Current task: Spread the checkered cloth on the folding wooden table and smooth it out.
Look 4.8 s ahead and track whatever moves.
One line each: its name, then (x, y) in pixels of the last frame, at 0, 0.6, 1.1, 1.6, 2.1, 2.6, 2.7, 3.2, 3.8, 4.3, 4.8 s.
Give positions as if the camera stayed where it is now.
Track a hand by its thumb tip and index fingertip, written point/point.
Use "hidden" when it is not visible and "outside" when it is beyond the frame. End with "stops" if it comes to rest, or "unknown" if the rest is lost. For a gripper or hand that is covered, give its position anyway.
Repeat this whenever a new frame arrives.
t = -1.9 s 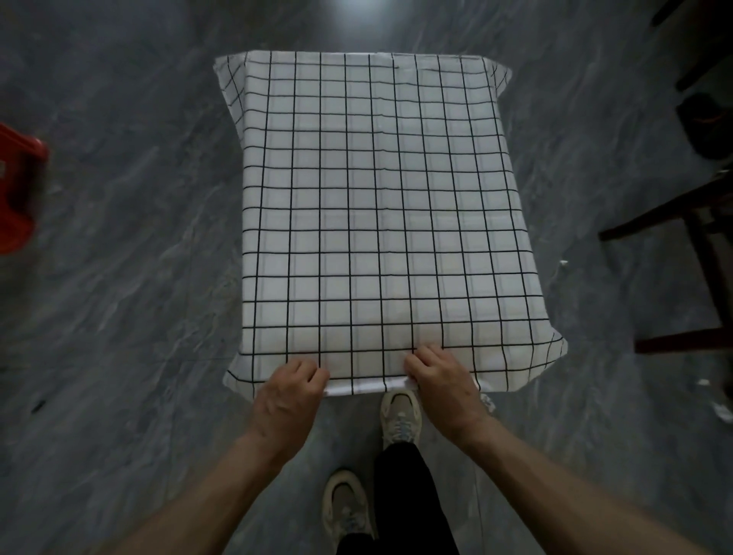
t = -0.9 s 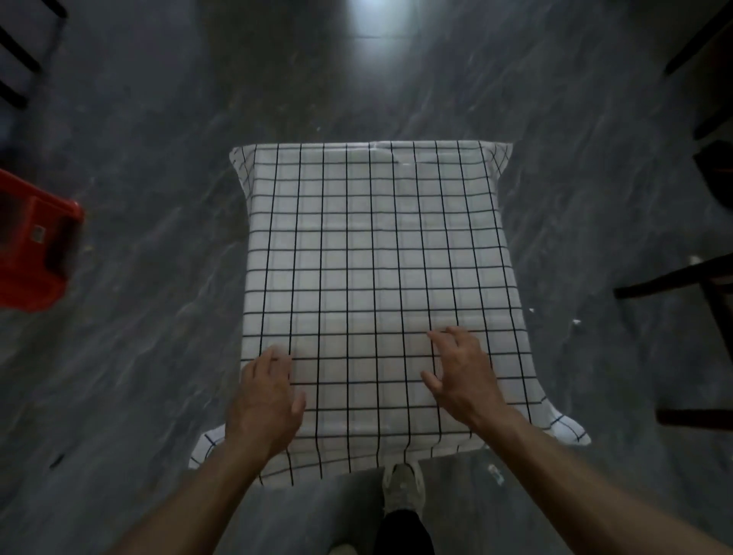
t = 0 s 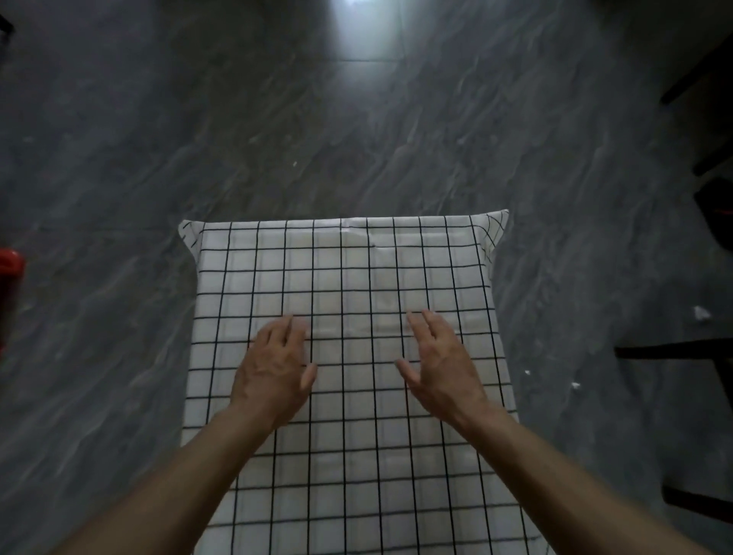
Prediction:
left hand: (318, 362)/(304, 317) (360, 294)/(363, 229) (344, 259)/(320, 211) (340, 265)/(314, 223) (302, 326)/(268, 279) (270, 425)/(238, 370) (269, 432)/(231, 376) outside/(176, 531) unknown
right hand: (394, 357)/(409, 308) (375, 302)/(369, 231) (419, 251)/(445, 210) (414, 264)/(443, 224) (397, 315)/(437, 273) (408, 432)/(454, 377) (412, 444)/(457, 386) outside unknown

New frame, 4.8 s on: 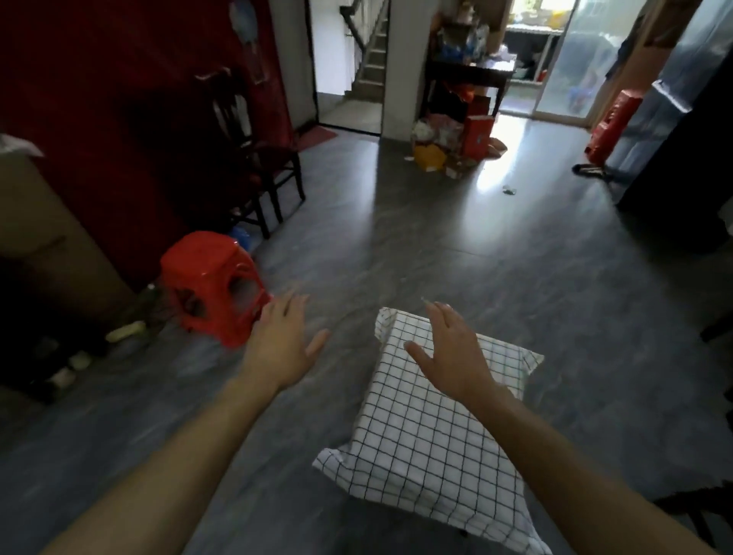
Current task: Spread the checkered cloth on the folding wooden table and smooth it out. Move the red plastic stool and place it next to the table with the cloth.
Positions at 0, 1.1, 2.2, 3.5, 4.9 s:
left hand: (324, 332)/(303, 294) (113, 266)/(96, 251) (139, 182)/(132, 177) (174, 224)/(177, 218) (192, 239)/(193, 220)
right hand: (407, 340)/(427, 301) (178, 250)/(193, 221) (171, 171)/(184, 158) (195, 223)/(214, 219) (200, 242)/(229, 234)

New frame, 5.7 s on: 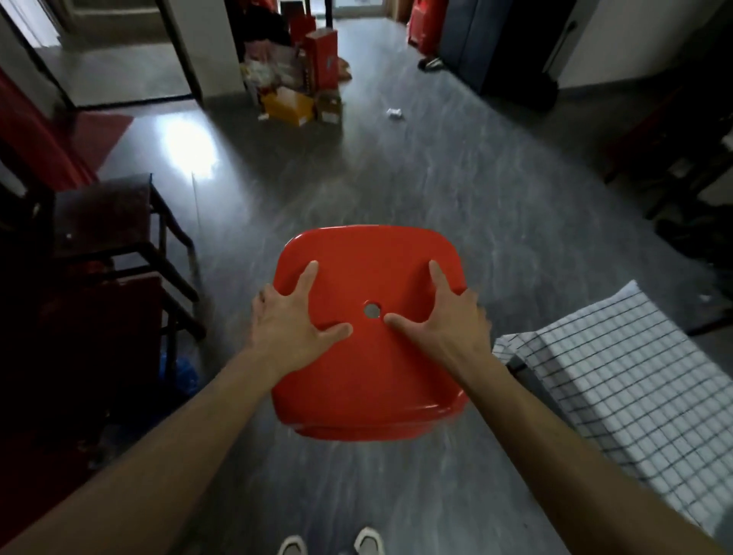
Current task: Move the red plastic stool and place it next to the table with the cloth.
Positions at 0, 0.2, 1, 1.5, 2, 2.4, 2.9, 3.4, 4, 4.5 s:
red plastic stool: (371, 324) (390, 287) (451, 188) (516, 132) (566, 114) (605, 130) (649, 143) (638, 140) (624, 143) (604, 191)
left hand: (350, 326)/(310, 257) (371, 276)/(330, 207) (441, 150)/(436, 103) (514, 96)/(514, 60) (567, 82)/(584, 58) (611, 101)/(637, 83) (656, 120)/(693, 109) (638, 126)/(677, 121) (625, 131)/(660, 130) (605, 182)/(639, 178)
right hand: (384, 314)/(438, 260) (405, 266)/(465, 215) (484, 147)/(530, 147) (553, 99)/(591, 100) (598, 87)/(639, 97) (642, 107)/(672, 125) (684, 129)/(711, 150) (664, 130)/(686, 145) (650, 137)/(665, 155) (624, 193)/(635, 211)

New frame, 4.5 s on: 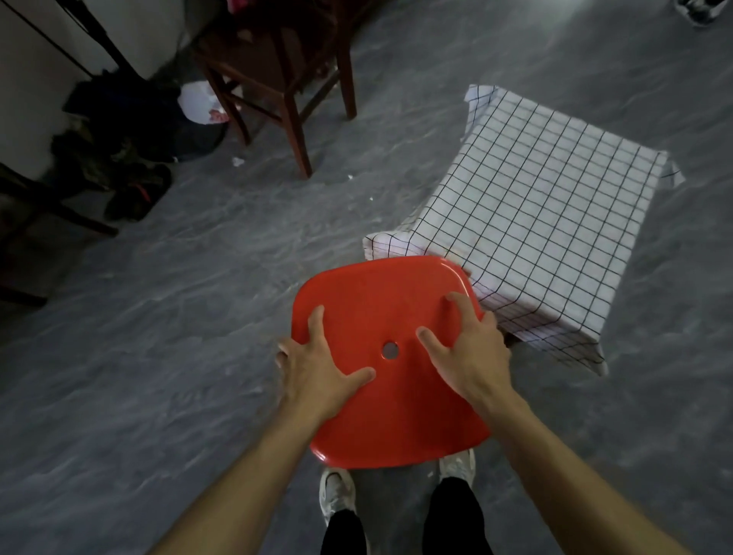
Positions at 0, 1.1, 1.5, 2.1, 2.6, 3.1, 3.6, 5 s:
red plastic stool: (389, 359) (414, 330) (420, 346) (420, 346) (420, 346) (420, 346) (420, 346) hidden
left hand: (377, 370)/(317, 302) (404, 338)/(366, 295) (390, 329)/(364, 302) (419, 325)/(383, 259) outside unknown
right hand: (418, 325)/(449, 292) (435, 315)/(456, 290) (442, 313)/(461, 286) (461, 344)/(516, 280) unknown

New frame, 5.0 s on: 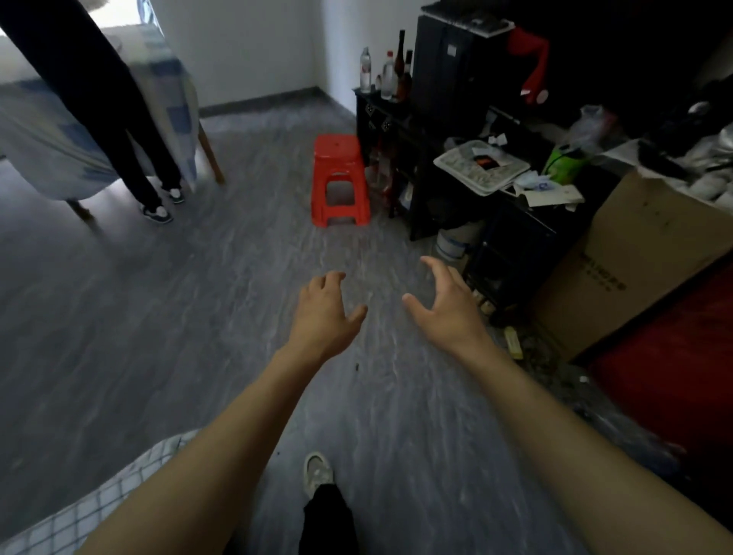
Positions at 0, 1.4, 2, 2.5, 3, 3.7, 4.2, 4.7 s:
left hand: (364, 303)/(338, 272) (316, 94)/(308, 85) (289, 76)/(284, 70) (308, 64)/(304, 58) (318, 73)/(319, 70) (333, 124)/(336, 120) (333, 140)/(332, 138) (336, 135)/(332, 135)
right hand: (404, 293)/(425, 256) (335, 82)/(346, 69) (307, 62)/(319, 53) (323, 52)/(333, 47) (334, 62)/(345, 59) (345, 124)/(358, 125) (342, 144)/(364, 146) (346, 139)/(365, 145)

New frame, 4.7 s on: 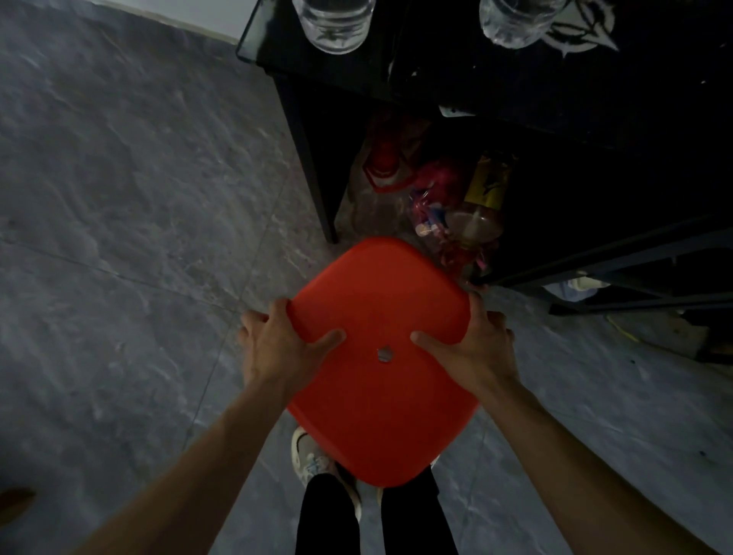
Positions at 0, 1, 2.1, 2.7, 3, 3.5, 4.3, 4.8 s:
red plastic stool: (384, 359) outside hidden hidden hidden hidden hidden outside

